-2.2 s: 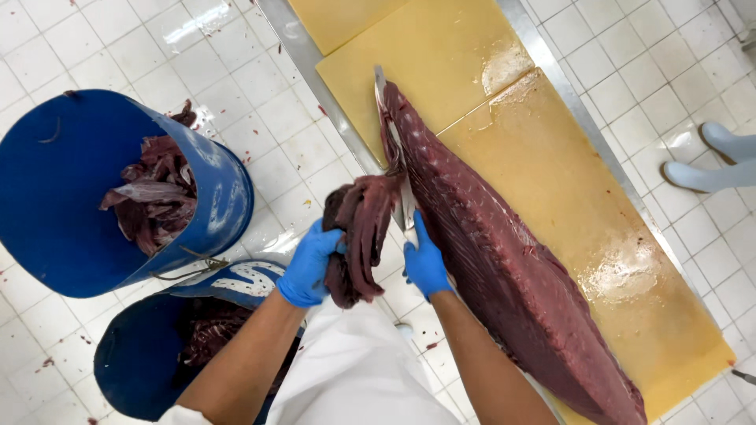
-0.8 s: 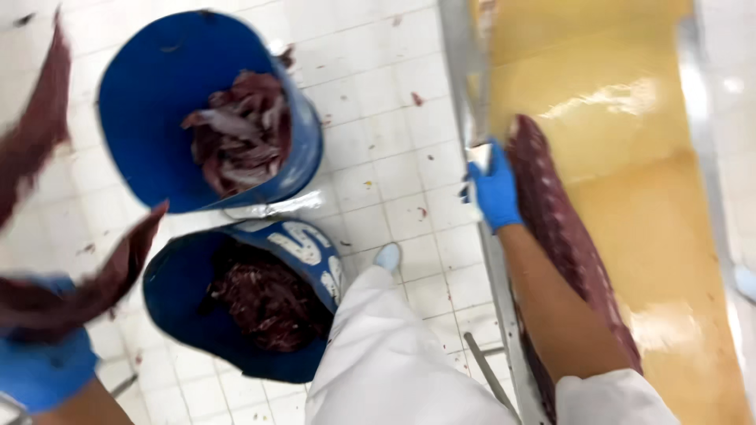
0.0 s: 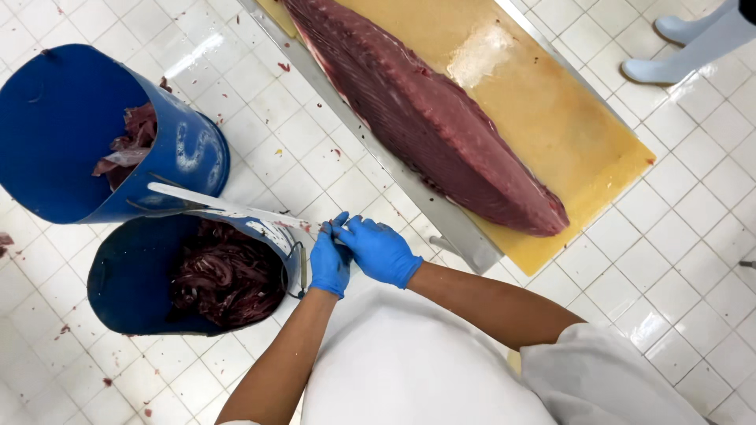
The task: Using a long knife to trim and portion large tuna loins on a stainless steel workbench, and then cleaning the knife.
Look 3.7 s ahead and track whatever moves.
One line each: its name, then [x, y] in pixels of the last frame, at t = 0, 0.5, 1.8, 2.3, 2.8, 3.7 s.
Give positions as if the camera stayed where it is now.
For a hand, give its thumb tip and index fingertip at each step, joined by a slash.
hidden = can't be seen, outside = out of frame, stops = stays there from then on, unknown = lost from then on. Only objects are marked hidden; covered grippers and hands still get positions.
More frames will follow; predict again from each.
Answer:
long white-handled knife: [250, 211] [439, 278] [530, 257] [521, 234] [514, 219] [504, 238]
small dark tuna scrap: hidden hidden [440, 196] [437, 195] [423, 200] [408, 170]
left hand: [326, 222]/[344, 212] [178, 290]/[193, 272] [398, 263]/[395, 254] [450, 202]/[448, 198] [441, 210]/[445, 206] [409, 174]/[407, 177]
right hand: [355, 252]/[330, 226] [509, 342]/[496, 312] [576, 313]/[584, 307] unknown

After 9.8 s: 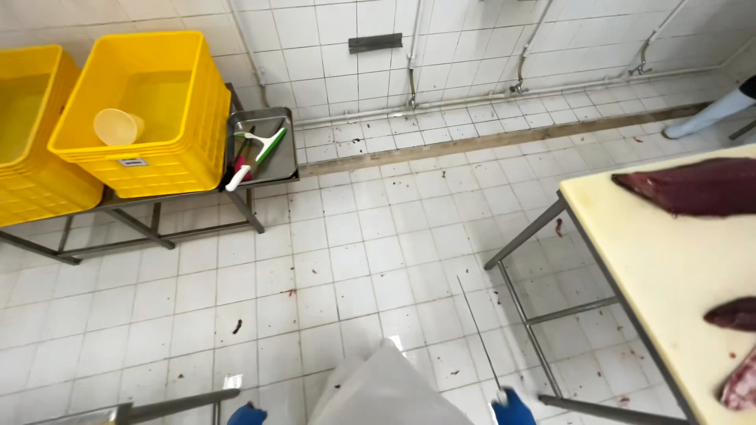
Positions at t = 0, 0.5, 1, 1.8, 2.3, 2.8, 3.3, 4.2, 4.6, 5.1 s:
long white-handled knife: hidden [458, 156] [457, 68] [447, 26] [387, 1] outside outside outside outside outside
small dark tuna scrap: [318, 322] [339, 247] [361, 134] [384, 16] hidden hidden hidden hidden hidden hidden

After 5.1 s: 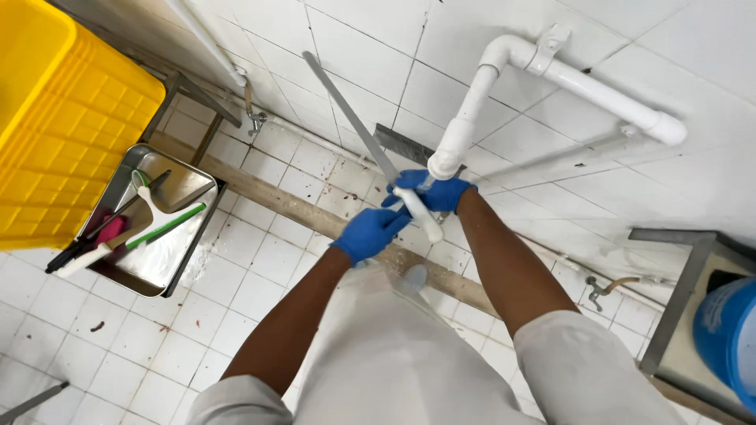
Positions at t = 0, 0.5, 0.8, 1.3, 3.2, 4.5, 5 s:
long white-handled knife: [376, 149] [393, 176] [452, 238] outside outside stops
red scrub brush with white bristles: hidden hidden hidden hidden [519, 228] [552, 273] [546, 269]
left hand: [405, 220]/[393, 234] [325, 264]/[322, 267] [321, 284]/[319, 291] [356, 274]/[355, 278] [489, 304]/[526, 277] [564, 305]/[572, 265] [558, 285]/[557, 249]
right hand: [393, 184]/[391, 191] [442, 199]/[426, 184] [520, 283]/[504, 252] outside [478, 258]/[492, 218] [489, 267]/[482, 228] [580, 241]/[533, 199]

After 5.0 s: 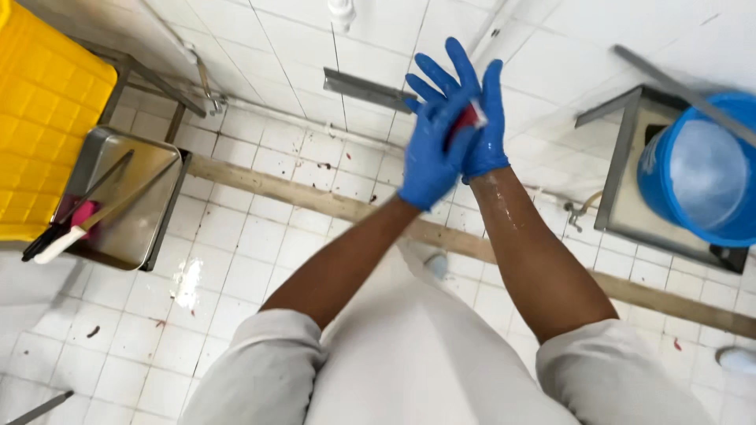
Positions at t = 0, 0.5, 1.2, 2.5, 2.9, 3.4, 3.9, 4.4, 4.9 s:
long white-handled knife: [703, 104] [703, 104] [703, 104] [703, 104] [703, 104] [717, 129] [665, 149] [521, 101] [475, 81]
red scrub brush with white bristles: [465, 119] [430, 167] hidden [421, 123] [545, 173] outside [733, 215] [702, 172] [539, 204]
left hand: [480, 133]/[470, 95] [413, 122]/[418, 103] [373, 62]/[366, 55] [363, 50]/[374, 58] [363, 84]/[371, 84] [328, 204]/[331, 202] [605, 245]/[606, 234] [558, 184]/[580, 181] [511, 163]/[510, 131]
right hand: [482, 74]/[439, 53] [421, 146]/[429, 130] [349, 60]/[354, 55] [414, 133]/[423, 107] [527, 181]/[550, 158] outside [715, 232]/[739, 195] [687, 172]/[703, 155] [540, 207]/[556, 166]

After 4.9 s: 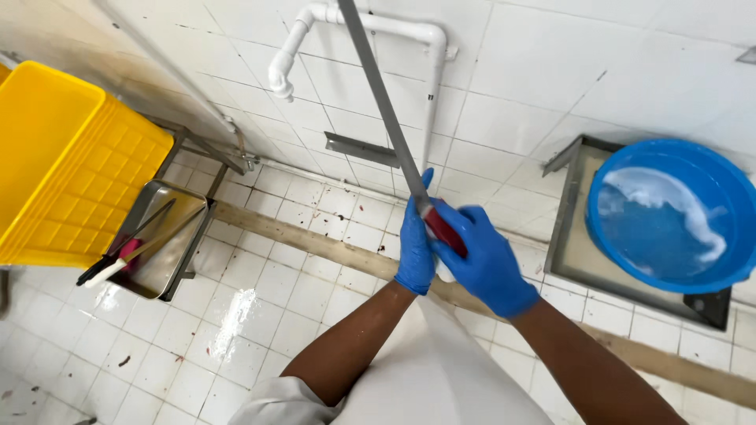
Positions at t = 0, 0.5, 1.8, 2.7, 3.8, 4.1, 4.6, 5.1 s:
long white-handled knife: [395, 130] [292, 150] [299, 101] [241, 181] [212, 284] [239, 247] [233, 192] [220, 175]
red scrub brush with white bristles: [444, 229] [364, 226] [319, 181] [440, 6] [664, 212] [601, 211] [556, 208] [556, 208]
left hand: [416, 193]/[421, 168] [332, 188]/[364, 170] [363, 204]/[352, 172] [277, 272]/[271, 236] [283, 290]/[283, 280] [335, 259]/[341, 248] [359, 234]/[369, 233] [341, 226]/[353, 220]
right hand: [445, 232]/[456, 195] [373, 231]/[377, 200] [342, 194]/[342, 157] [463, 19]/outside [676, 204]/[693, 196] [574, 204]/[583, 190] [357, 257]/[363, 242] [337, 253]/[348, 231]

